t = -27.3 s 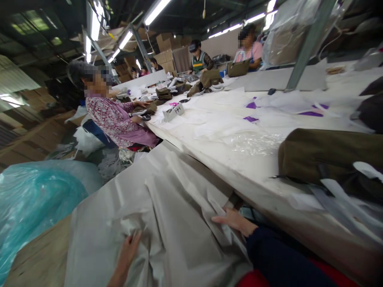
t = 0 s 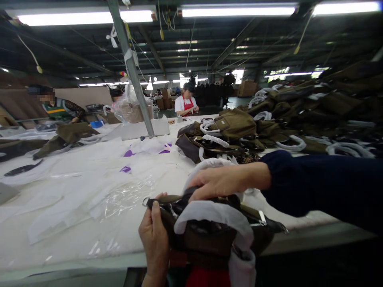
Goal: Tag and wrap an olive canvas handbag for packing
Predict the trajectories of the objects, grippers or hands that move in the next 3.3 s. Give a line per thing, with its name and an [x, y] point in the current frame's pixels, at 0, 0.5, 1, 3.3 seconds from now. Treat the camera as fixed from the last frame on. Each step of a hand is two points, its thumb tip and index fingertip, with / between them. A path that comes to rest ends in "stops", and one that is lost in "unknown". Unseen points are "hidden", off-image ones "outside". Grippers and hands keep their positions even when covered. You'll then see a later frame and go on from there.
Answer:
olive canvas handbag with wrapped handles: [209, 235] [200, 238] [198, 229] [200, 213]
left hand: [157, 204]/[162, 196] [159, 205]/[163, 197] [157, 192]/[162, 187] outside

